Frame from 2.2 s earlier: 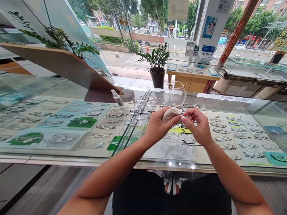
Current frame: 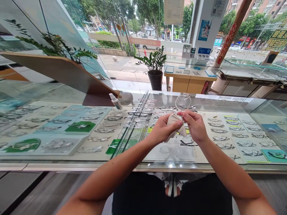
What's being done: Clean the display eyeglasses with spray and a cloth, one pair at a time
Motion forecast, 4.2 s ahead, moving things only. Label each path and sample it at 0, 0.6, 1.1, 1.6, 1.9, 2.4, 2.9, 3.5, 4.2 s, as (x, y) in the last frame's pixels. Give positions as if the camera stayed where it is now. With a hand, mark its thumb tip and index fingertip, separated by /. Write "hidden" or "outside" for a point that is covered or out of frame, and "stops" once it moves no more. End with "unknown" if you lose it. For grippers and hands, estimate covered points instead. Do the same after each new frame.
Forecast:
clear-framed eyeglasses: (182, 110) (181, 111) (182, 111) (180, 112) (181, 111) (181, 112) (189, 109) (180, 118) (178, 120)
beige cleaning cloth: (175, 126) (175, 127) (178, 127) (174, 127) (178, 127) (174, 128) (175, 128) (173, 117) (172, 118)
left hand: (185, 121)/(179, 123) (180, 115)/(173, 127) (183, 122)/(180, 125) (182, 117)/(175, 125) (181, 118)/(179, 126) (180, 118)/(177, 122) (174, 110)/(174, 124) (166, 102)/(174, 109) (176, 117)/(176, 115)
right hand: (182, 112)/(177, 115) (185, 115)/(177, 115) (182, 112)/(181, 117) (180, 117)/(176, 118) (182, 114)/(182, 115) (180, 116)/(178, 117) (191, 109)/(190, 114) (181, 116)/(181, 120) (180, 117)/(180, 120)

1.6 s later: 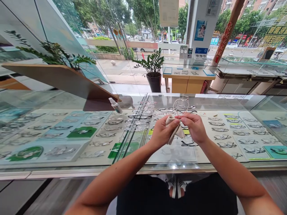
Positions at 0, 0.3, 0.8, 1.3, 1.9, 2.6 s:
clear-framed eyeglasses: (180, 113) (181, 111) (181, 112) (189, 110) (180, 118) (178, 120)
beige cleaning cloth: (174, 128) (179, 128) (175, 129) (175, 129) (173, 118) (172, 119)
left hand: (181, 118)/(175, 126) (180, 119)/(179, 126) (180, 118)/(177, 123) (174, 111)/(174, 124) (165, 104)/(174, 109) (175, 118)/(176, 116)
right hand: (180, 118)/(176, 119) (182, 114)/(182, 116) (179, 116)/(178, 118) (190, 109)/(190, 114) (181, 116)/(181, 120) (179, 118)/(180, 121)

